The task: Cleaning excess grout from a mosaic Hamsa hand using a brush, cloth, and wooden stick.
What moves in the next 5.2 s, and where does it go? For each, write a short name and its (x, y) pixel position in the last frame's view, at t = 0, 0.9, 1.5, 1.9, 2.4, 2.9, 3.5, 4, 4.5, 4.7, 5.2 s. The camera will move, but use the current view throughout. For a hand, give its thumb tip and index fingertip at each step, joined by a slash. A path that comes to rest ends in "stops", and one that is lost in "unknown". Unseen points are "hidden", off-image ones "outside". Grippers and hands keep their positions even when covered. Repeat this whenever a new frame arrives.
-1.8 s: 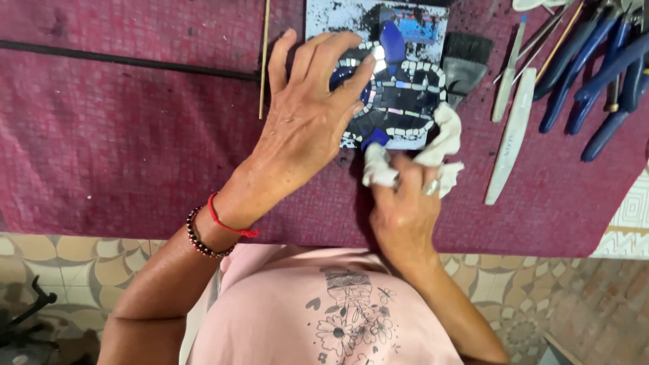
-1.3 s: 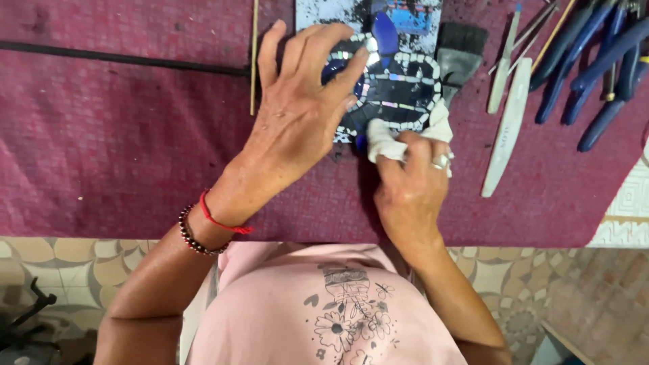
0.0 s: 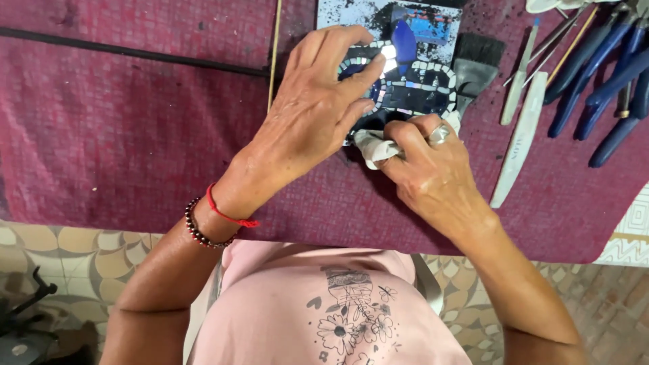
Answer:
crumpled white cloth: (379, 148) (392, 144) (359, 143) (440, 130) (433, 138) (368, 149) (434, 131) (382, 140) (335, 76) (423, 89) (334, 101)
left hand: (368, 103)/(379, 61) (369, 106)/(377, 61) (362, 100)/(376, 67) (365, 99)/(376, 68) (369, 103)/(376, 68) (370, 106)/(376, 71) (370, 106)/(375, 71) (343, 131)/(331, 31) (338, 143)/(294, 0) (329, 131)/outside (330, 137)/(298, 4)
right hand: (403, 135)/(380, 145) (409, 134)/(400, 149) (367, 139)/(366, 143) (358, 136)/(352, 138) (356, 138)/(341, 138) (381, 140)/(358, 141) (453, 124)/(432, 143) (404, 135)/(387, 139) (335, 86)/(346, 81) (351, 113)/(349, 125) (344, 92)/(337, 101)

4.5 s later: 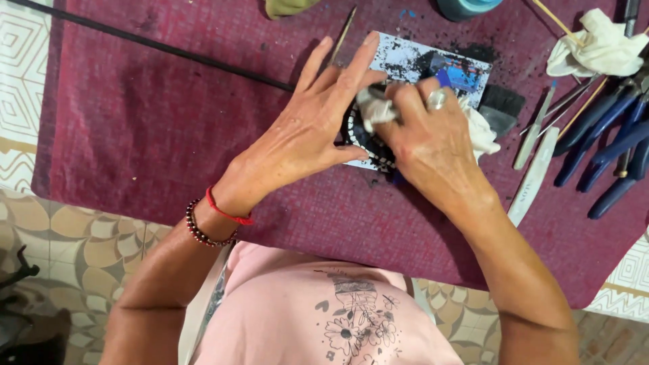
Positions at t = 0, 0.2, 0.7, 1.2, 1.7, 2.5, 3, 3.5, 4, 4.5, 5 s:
crumpled white cloth: (381, 109) (458, 132) (374, 130) (389, 101) (461, 94) (453, 106) (433, 97) (417, 98) (413, 99) (418, 98) (435, 108)
left hand: (373, 168)/(370, 46) (368, 156)/(370, 45) (366, 162)/(373, 50) (368, 167)/(367, 47) (380, 168)/(368, 43) (381, 169)/(372, 48) (373, 165)/(376, 45) (376, 164)/(377, 45) (374, 165)/(375, 38) (382, 158)/(376, 40) (367, 161)/(381, 44)
right hand: (380, 118)/(391, 115) (390, 144)/(387, 154) (386, 124)/(379, 131) (393, 99)/(390, 108) (385, 95)/(393, 102) (380, 109)/(394, 115) (415, 116)/(408, 93) (414, 113)/(403, 100) (424, 110)/(410, 111) (429, 114)/(417, 114) (440, 127)/(422, 119)

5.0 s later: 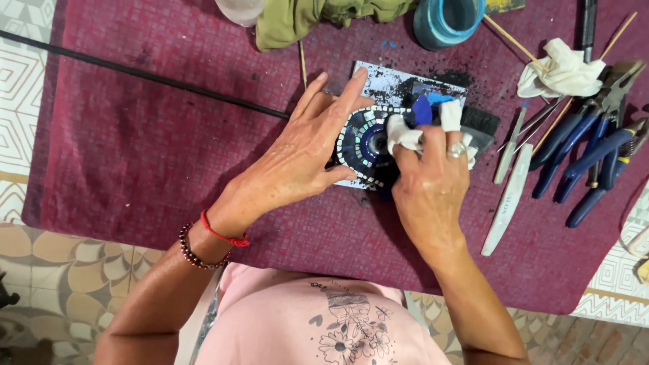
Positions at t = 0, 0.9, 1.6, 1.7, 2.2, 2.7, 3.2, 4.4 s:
crumpled white cloth: (416, 132) (424, 122) (428, 117) (449, 125) (494, 141) (470, 128) (515, 170) (515, 170)
thin wooden stick: (303, 69) (303, 69) (303, 69) (303, 69) (309, 98) (315, 100) hidden (458, 136)
left hand: (355, 180)/(363, 76) (363, 180)/(362, 74) (361, 181)/(358, 73) (358, 179)/(358, 72) (342, 97)/(318, 100) (336, 86)/(309, 118) (504, 140)/(484, 146) (491, 85)/(471, 105)
right hand: (421, 148)/(405, 140) (437, 134)/(415, 128) (455, 122)/(432, 142) (476, 131)/(451, 149) (527, 147)/(526, 180) (490, 145)/(482, 148) (458, 167)/(468, 154) (468, 169)/(460, 193)

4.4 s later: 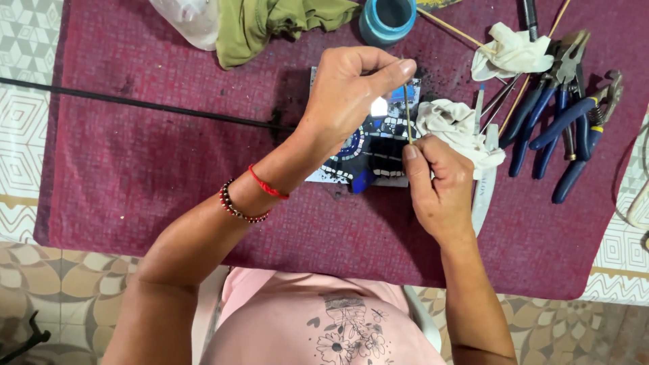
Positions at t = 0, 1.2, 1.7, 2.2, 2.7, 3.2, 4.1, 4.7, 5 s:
thin wooden stick: (408, 120) (418, 106) (403, 103) (402, 25) (361, 25) (357, 33) (359, 36) stops
left hand: (413, 65)/(403, 86) (357, 84)/(360, 81) (347, 95)/(331, 104) (323, 105)/(329, 91) (351, 211)/(361, 142) stops
right hand: (414, 146)/(413, 171) (406, 100)/(409, 99) (395, 94)/(381, 83) (372, 44)/(368, 41) (344, 61)/(346, 41) (343, 60)/(346, 42) (345, 60)/(350, 44) (344, 62)/(350, 51) (344, 61)/(351, 51)

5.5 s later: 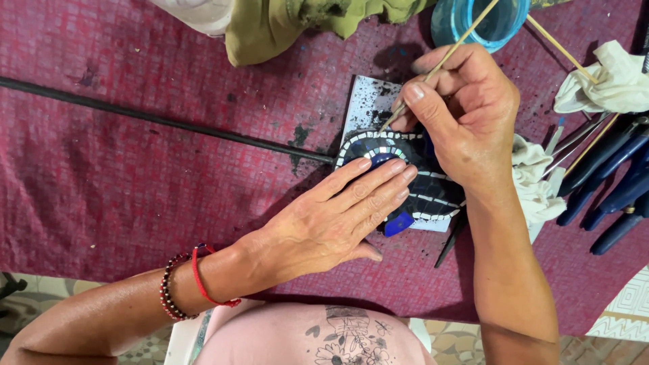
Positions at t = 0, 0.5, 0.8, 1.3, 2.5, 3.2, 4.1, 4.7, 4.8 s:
right hand: (411, 85)/(422, 71) (410, 84)/(423, 69) (411, 83)/(424, 70) (405, 87)/(421, 77) (402, 91)/(418, 78) (405, 87)/(423, 75) (405, 90)/(421, 79) (397, 98)/(417, 85) (396, 100)/(415, 87)

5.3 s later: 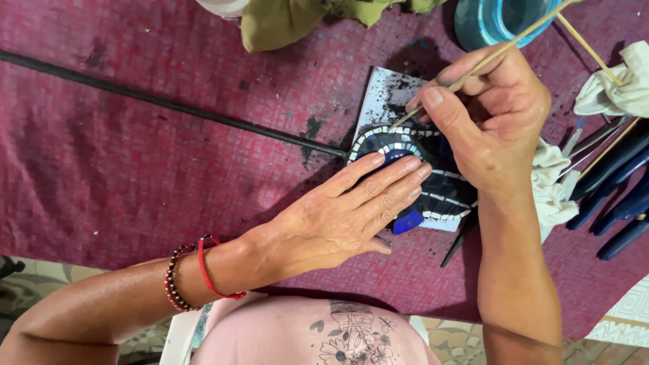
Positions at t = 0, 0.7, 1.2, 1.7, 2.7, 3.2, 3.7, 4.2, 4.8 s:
thin wooden stick: (480, 65) (439, 187) (433, 186) stops
right hand: (423, 86)/(448, 82) (410, 164)/(426, 177) (398, 161)/(417, 176) (399, 158)/(417, 175) (396, 161)/(413, 174) (396, 161)/(413, 174) (398, 159)/(416, 174) (396, 160)/(414, 175) (391, 167)/(410, 177)

